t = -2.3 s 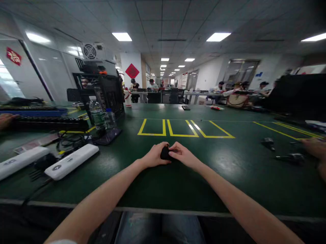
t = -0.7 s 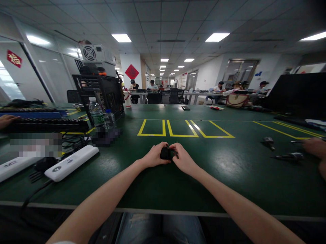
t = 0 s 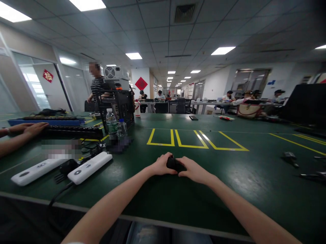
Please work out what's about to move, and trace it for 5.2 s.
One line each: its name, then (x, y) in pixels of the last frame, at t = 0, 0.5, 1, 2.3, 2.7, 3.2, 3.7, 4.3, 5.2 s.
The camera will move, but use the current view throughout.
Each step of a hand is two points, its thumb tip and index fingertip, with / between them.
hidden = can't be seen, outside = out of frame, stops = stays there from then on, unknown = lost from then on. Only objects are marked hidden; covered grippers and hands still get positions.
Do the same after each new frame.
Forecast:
black computer mouse: (173, 163) (100, 184) (108, 179) (176, 165) stops
left hand: (176, 174)/(174, 157) (107, 193)/(110, 174) (115, 188)/(116, 170) (181, 175)/(181, 157) stops
right hand: (180, 175)/(176, 162) (104, 187)/(106, 177) (112, 182)/(113, 174) (180, 163)/(179, 161) (180, 163)/(180, 161) (181, 168)/(180, 162) (180, 163)/(181, 162) (182, 160)/(180, 161) (181, 160)/(180, 160)

